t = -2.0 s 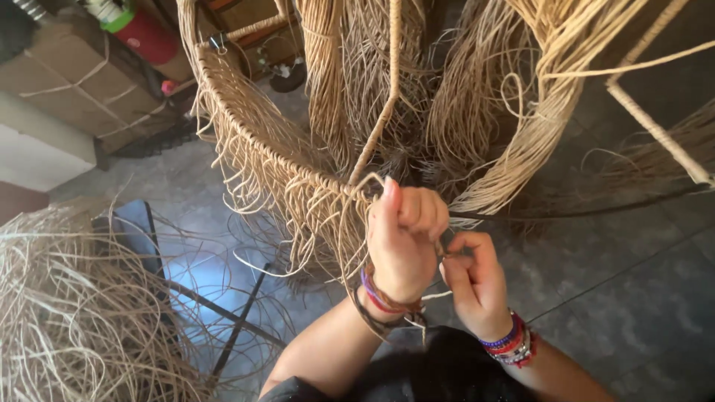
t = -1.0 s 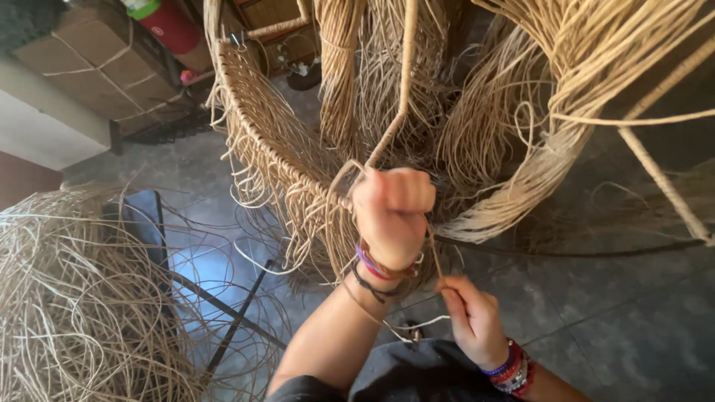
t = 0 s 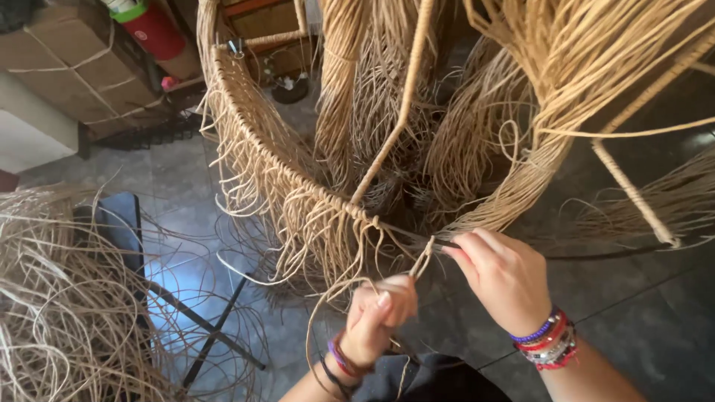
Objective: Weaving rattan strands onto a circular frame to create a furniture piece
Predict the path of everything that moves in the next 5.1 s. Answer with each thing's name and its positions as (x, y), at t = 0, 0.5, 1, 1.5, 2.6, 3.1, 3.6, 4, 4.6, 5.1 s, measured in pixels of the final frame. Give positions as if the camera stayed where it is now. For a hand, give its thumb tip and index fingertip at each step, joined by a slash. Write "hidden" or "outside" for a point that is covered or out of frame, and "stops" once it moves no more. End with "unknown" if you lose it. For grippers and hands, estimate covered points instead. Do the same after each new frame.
circular metal frame with rattan fringe: (383, 154) (398, 149) (297, 193) stops
single rattan strand: (374, 284) (353, 285) (357, 284) (378, 282) hidden hidden hidden hidden hidden hidden
single rattan strand: hidden hidden hidden hidden hidden hidden (50, 400) outside (104, 356) (142, 380)
left hand: (385, 298)/(380, 327) (359, 294)/(392, 285) (364, 334)/(362, 320) (327, 388)/(327, 390) outside outside outside outside outside outside
right hand: (446, 247)/(458, 248) (459, 246)/(459, 232) (384, 307)/(355, 292) (335, 356)/(332, 351) outside outside (16, 390)/(9, 392) outside (117, 354)/(112, 368) (201, 351)/(208, 360)

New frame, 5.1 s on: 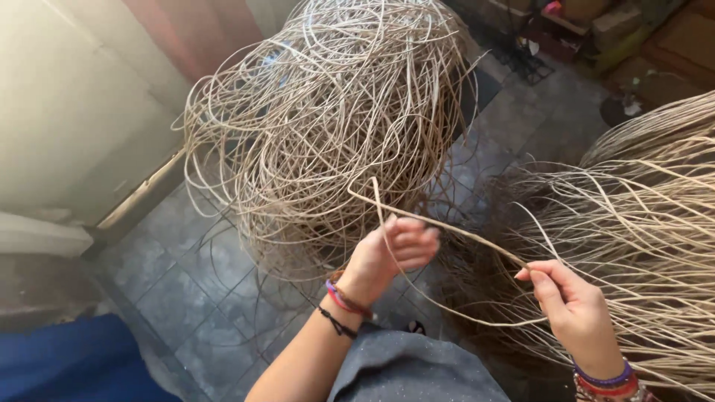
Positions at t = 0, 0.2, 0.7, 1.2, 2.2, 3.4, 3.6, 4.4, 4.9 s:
single rattan strand: (480, 241) (472, 263) (454, 245) (415, 227) (416, 237) (465, 304) (483, 327) outside outside
left hand: (394, 216)/(421, 228) (367, 222)/(380, 194) (478, 316)/(481, 292) (389, 182)/(410, 195) (399, 224)/(408, 238) (455, 260)/(480, 284) (457, 268)/(462, 291) (546, 359)/(571, 393) outside
right hand: (536, 277)/(519, 281) (530, 289)/(520, 296) (467, 241)/(443, 240) (424, 261)/(415, 253) (438, 242)/(424, 238) (467, 333)/(455, 347) (492, 357)/(472, 352) outside outside

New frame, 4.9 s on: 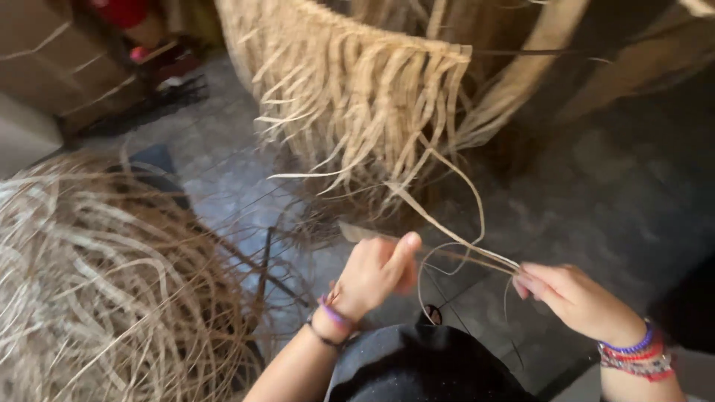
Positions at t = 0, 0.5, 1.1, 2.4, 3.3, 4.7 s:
single rattan strand: (480, 257) (574, 232) (554, 196) (582, 131) (530, 123) (557, 14)
left hand: (418, 235)/(406, 291) (473, 245)/(474, 263) (475, 220)/(491, 217) (603, 148)/(577, 106) (488, 129)/(490, 126) (567, 110)/(580, 83)
right hand: (524, 278)/(527, 300) (627, 254)/(628, 268) (626, 202)/(624, 206) (590, 134)/(592, 136) (576, 123)/(568, 130) (608, 16)/(600, 10)

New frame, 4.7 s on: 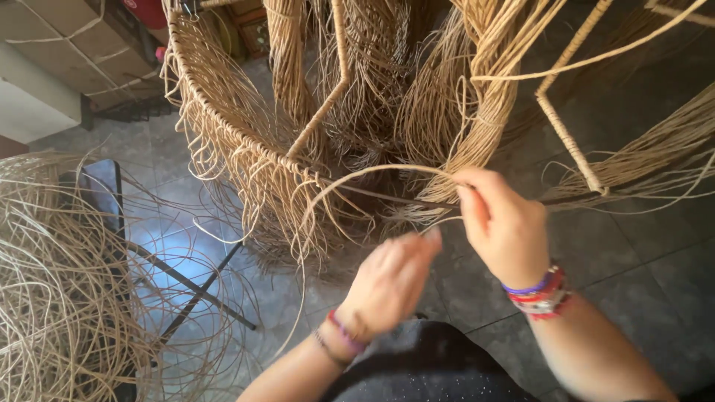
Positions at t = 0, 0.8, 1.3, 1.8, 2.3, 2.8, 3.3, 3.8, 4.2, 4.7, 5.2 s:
single rattan strand: (413, 169) (468, 221) (466, 231) (458, 235) (456, 238) (455, 250) (453, 248) (447, 245) (445, 249) (438, 246) (423, 242)
left hand: (421, 267)/(439, 242) (470, 263)/(478, 264) (450, 251)/(447, 244) (463, 300)/(454, 284) (465, 266)/(469, 269) (433, 295)/(432, 298) (437, 286)/(434, 281) (453, 265)/(450, 275) (432, 286)/(425, 285) (413, 273)/(422, 235) (392, 238)/(420, 243)
right hand: (465, 186)/(458, 177) (464, 278)/(467, 267) (475, 251)/(465, 245) (468, 255)/(467, 262) (466, 253)/(462, 245) (465, 251)/(455, 241) (459, 250)/(450, 239) (458, 251)/(448, 238) (451, 250)/(444, 241) (444, 258)/(435, 246) (430, 259)/(430, 250)

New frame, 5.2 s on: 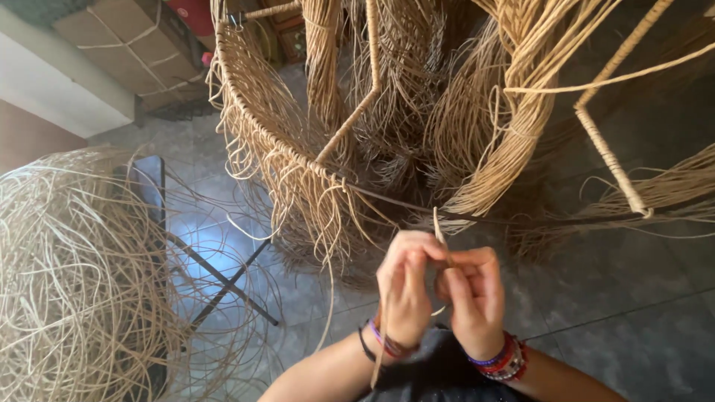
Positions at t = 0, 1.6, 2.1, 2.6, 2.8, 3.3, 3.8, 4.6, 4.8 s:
circular metal frame with rattan fringe: (352, 123) (352, 123) (352, 130) (362, 125) (52, 249) stops
single rattan strand: (445, 255) (410, 263) (366, 273) (310, 252) (324, 241) hidden hidden hidden hidden
left hand: (413, 249)/(440, 256) (388, 272)/(399, 308) (367, 272)/(370, 310) (335, 216)/(341, 225) (316, 259)/(345, 256) (142, 331)/(158, 325) (31, 346)/(28, 334) outside/(3, 328) (5, 353)/(34, 345)
right hand: (451, 273)/(452, 263) (425, 283)/(412, 262) (442, 231)/(453, 227) (446, 228)/(453, 224) (421, 238)/(415, 215) (185, 341)/(163, 337) (63, 334)/(34, 333) outside outside

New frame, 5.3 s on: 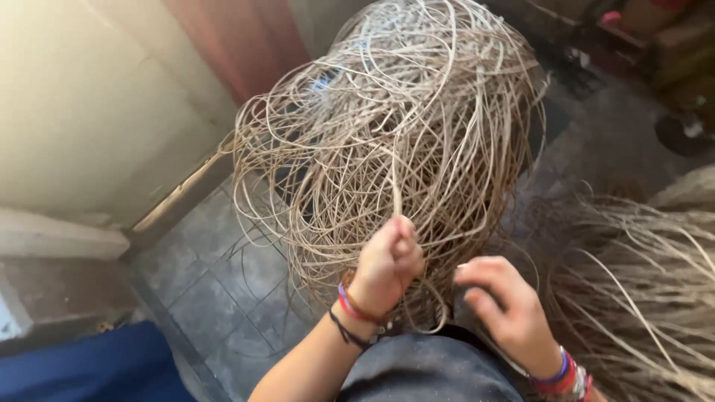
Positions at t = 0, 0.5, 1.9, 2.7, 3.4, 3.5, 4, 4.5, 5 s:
single rattan strand: (398, 212) (439, 230) (462, 265) (453, 253) (442, 227) (442, 226) (437, 220) (464, 208) (445, 249)
left hand: (400, 221)/(407, 238) (442, 259)/(460, 237) (444, 218)/(452, 232) (428, 209)/(441, 208) (403, 181)/(433, 184) (394, 167)/(424, 165) (412, 187)/(450, 186) (423, 202)/(443, 216) (439, 223)/(456, 209)
right hand: (468, 291)/(453, 278) (454, 249)/(454, 272) (485, 309)/(477, 301) (485, 311)/(478, 316) (475, 255)/(464, 268) (489, 279)/(477, 288) (465, 250)/(453, 241) (503, 271)/(520, 223) (449, 257)/(460, 247)

